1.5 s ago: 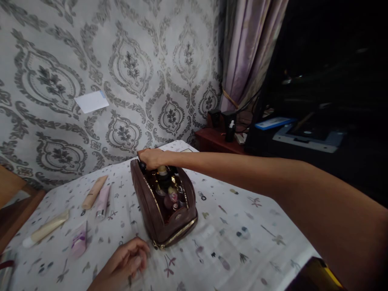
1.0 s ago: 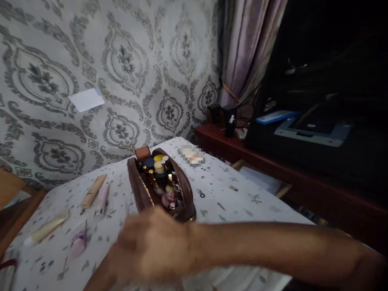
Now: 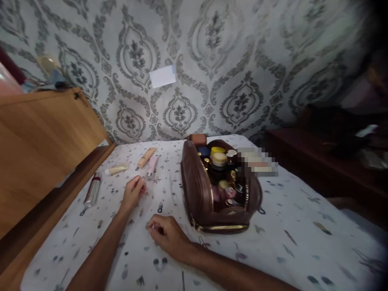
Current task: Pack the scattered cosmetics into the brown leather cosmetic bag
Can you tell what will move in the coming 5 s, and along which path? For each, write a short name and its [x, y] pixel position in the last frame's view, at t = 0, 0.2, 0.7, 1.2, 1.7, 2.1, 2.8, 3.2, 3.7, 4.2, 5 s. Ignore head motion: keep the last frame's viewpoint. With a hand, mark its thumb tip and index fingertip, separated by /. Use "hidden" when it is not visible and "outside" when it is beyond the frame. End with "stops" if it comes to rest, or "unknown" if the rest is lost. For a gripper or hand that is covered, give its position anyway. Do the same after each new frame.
peach cosmetic tube: [146, 158] [146, 158] [146, 158] [146, 157] [141, 158] [144, 176] [167, 193] [162, 206] [167, 206] [184, 210] [193, 208]
left hand: [145, 177]/[144, 187] [150, 182]/[148, 191] [147, 182]/[146, 190] [141, 163]/[138, 161] [136, 159]/[134, 164] [133, 191]/[139, 193] [152, 208]/[153, 215] [165, 207]/[164, 202] [165, 199]/[171, 193] [186, 205]/[193, 196] [191, 216]/[198, 193]
right hand: [151, 230]/[148, 235] [149, 229]/[147, 233] [147, 229]/[147, 234] [150, 229]/[147, 234] [151, 230]/[147, 232] [149, 212]/[148, 198] [162, 213]/[164, 214] [169, 232]/[170, 227] [184, 255]/[171, 232] [197, 267]/[191, 234] [235, 255]/[231, 234]

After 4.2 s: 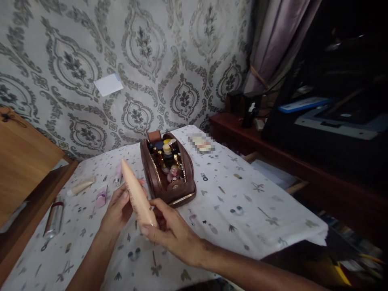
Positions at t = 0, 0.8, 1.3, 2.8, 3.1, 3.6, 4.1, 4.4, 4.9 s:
peach cosmetic tube: [138, 197] [143, 194] [158, 195] [215, 179] [208, 177] [185, 169] [174, 160] [175, 157] [159, 157]
left hand: [129, 190]/[141, 183] [132, 196]/[145, 179] [147, 203]/[155, 180] [156, 187]/[157, 171] stops
right hand: [140, 230]/[141, 212] [164, 211]/[169, 199] [190, 197]/[185, 198] [250, 192]/[249, 182] [242, 194]/[247, 180] [208, 189]/[203, 175] [197, 176]/[189, 168] [191, 168]/[185, 166] [166, 161]/[163, 164]

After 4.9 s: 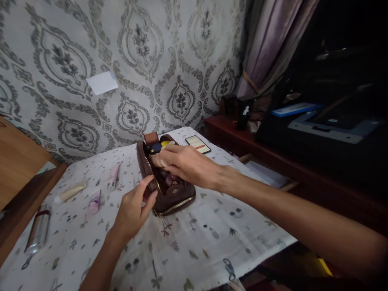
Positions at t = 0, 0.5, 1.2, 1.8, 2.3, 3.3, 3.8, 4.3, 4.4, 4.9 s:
peach cosmetic tube: [159, 161] [156, 163] [157, 166] [155, 169] hidden hidden hidden hidden hidden hidden
silver bottle with red band: [38, 230] [38, 230] [38, 230] [38, 230] [38, 230] [38, 230] [22, 221] [32, 218] [34, 218] [102, 201]
left hand: [154, 192]/[154, 178] [154, 192]/[154, 178] [154, 192]/[154, 178] [153, 192]/[153, 178] [153, 192]/[153, 178] [145, 196]/[143, 176] [56, 216]/[48, 211] unknown
right hand: [167, 165]/[164, 168] [159, 164]/[155, 167] [158, 166]/[151, 163] [156, 170]/[152, 168] [159, 170]/[152, 169] [148, 228]/[158, 232] [119, 245]/[130, 254] [119, 239]/[128, 243] [118, 236]/[126, 239] [129, 219]/[123, 211]

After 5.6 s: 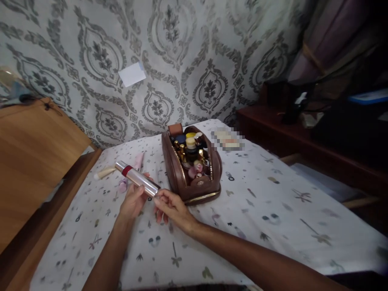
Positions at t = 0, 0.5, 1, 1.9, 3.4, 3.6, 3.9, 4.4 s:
silver bottle with red band: [138, 179] [133, 186] [130, 191] [136, 195] [156, 168] [186, 150] [217, 138] [196, 146]
left hand: [144, 185]/[147, 176] [138, 186]/[148, 178] [130, 182]/[139, 176] [127, 184]/[143, 181] [168, 162]/[169, 153] [166, 161]/[168, 153] stops
right hand: [154, 198]/[155, 201] [152, 198]/[151, 201] [149, 202]/[150, 203] [148, 217]/[150, 210] [170, 197]/[163, 190] [195, 183]/[188, 174] [224, 156]/[223, 145] [198, 155]/[195, 146]

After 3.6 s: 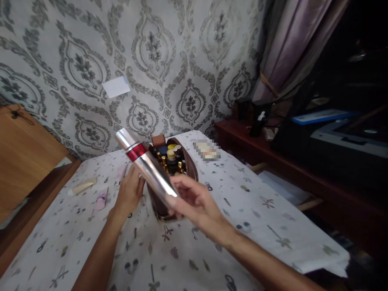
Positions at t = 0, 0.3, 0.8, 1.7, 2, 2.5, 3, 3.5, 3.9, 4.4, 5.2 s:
silver bottle with red band: [149, 170] [182, 157] [167, 162] [161, 165] [161, 165] [161, 165] [162, 173] [163, 182] stops
left hand: [144, 174]/[147, 166] [142, 174]/[150, 165] [143, 174]/[149, 165] [141, 176]/[150, 165] [141, 177]/[150, 165] [141, 177]/[151, 165] [141, 178]/[150, 165] [141, 178]/[150, 166] [141, 179]/[151, 165] [143, 178]/[152, 165] [120, 185]/[122, 179]
right hand: [164, 200]/[161, 189] [193, 170]/[194, 159] [173, 168]/[172, 159] [159, 170]/[161, 159] [161, 171]/[161, 158] [162, 169]/[159, 157] [162, 180]/[164, 168] [165, 172]/[166, 169] [165, 160]/[166, 164] [165, 202]/[168, 210] [130, 239]/[138, 245]

